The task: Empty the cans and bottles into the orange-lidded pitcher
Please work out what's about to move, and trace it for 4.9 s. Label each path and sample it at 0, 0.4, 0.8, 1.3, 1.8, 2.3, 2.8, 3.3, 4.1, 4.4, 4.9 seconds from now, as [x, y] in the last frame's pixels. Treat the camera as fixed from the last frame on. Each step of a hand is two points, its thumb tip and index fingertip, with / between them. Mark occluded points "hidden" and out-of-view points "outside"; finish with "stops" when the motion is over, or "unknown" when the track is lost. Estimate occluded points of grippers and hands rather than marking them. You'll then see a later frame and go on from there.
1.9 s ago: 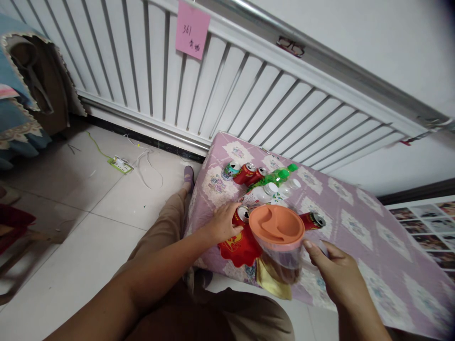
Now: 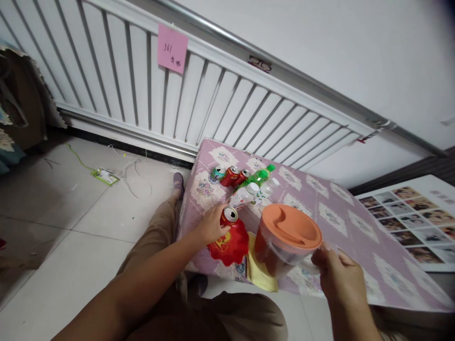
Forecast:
orange-lidded clear pitcher: hidden [301, 237] [291, 216] [275, 213] stops
red drink can: [227, 218] [228, 219] [228, 219] [228, 219] [227, 219] [231, 223] [230, 227] stops
yellow cloth: [259, 271] [259, 271] [259, 271] [259, 271] [259, 271] [260, 252] [256, 228] [242, 219] [238, 246] [272, 255] [263, 251]
left hand: [227, 227]/[229, 206] [227, 227]/[230, 207] [227, 228]/[229, 207] [229, 228]/[229, 207] [228, 227]/[228, 207] [231, 234]/[231, 210] [230, 237]/[233, 214] stops

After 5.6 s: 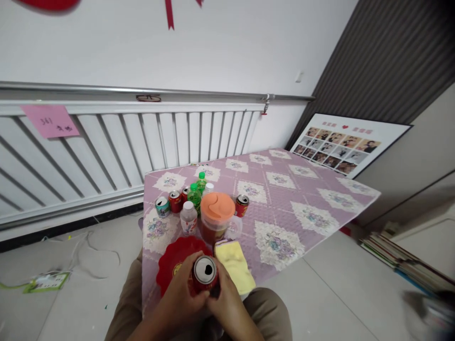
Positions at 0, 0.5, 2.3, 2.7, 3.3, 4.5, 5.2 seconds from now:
red drink can: [204, 275] [259, 262] hidden hidden [252, 200] stops
left hand: [200, 292]/[202, 253] [190, 270]/[186, 248] [154, 252]/[154, 251] [153, 251]/[154, 250] [151, 254]/[154, 250] [155, 228]/[153, 224] [179, 202]/[176, 188]
right hand: [208, 293]/[206, 257] [251, 271]/[256, 250] unknown

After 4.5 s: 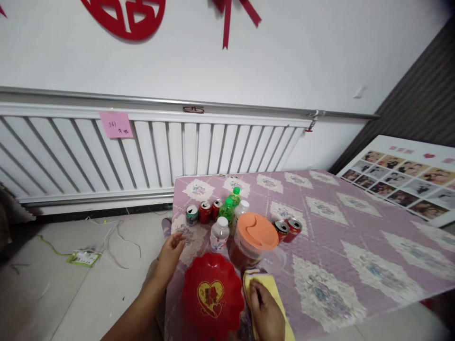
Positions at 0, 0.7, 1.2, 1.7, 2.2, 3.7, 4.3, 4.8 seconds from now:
red cola can: [205, 211] [206, 211] [207, 211] [202, 213] [202, 265] [210, 278] stops
left hand: [185, 239]/[183, 234] [209, 216]/[207, 200] [210, 214]/[208, 203] [203, 220]/[202, 199] [199, 273]/[198, 248] [209, 296]/[210, 259] [209, 292]/[207, 263] [209, 293]/[207, 262]
right hand: [252, 287]/[248, 284] [253, 288]/[248, 284] [253, 288]/[249, 284] [253, 288]/[248, 284] [252, 292]/[248, 287] [214, 294]/[213, 258] [286, 268]/[289, 264] [273, 251]/[272, 261]

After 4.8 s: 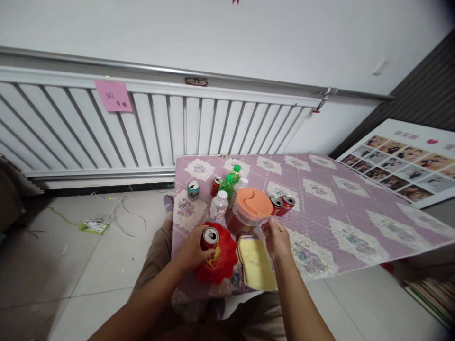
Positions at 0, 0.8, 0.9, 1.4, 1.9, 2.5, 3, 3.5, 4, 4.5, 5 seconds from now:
orange-lidded clear pitcher: [249, 212] [279, 205] [281, 206] [270, 246] [264, 246] [258, 249] [255, 248] [252, 247] [253, 248] [250, 248] [249, 247]
right hand: [269, 217]/[267, 227] [312, 213]/[312, 226] [314, 213]/[314, 227] [301, 241]/[306, 258] [289, 242]/[295, 258] [274, 242]/[283, 252] [269, 241]/[278, 249] [266, 236]/[276, 249] [266, 236]/[277, 249] [261, 234]/[275, 249] [260, 233]/[276, 248]

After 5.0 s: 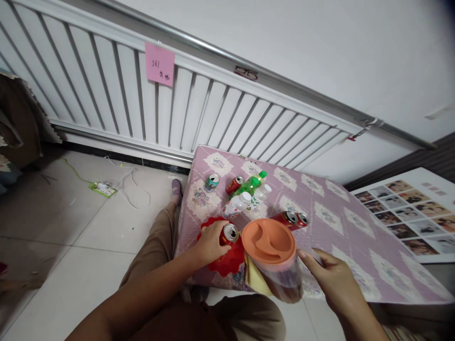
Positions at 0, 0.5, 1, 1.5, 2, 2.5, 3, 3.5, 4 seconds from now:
right hand: [296, 248]/[307, 267] [296, 249]/[302, 263] stops

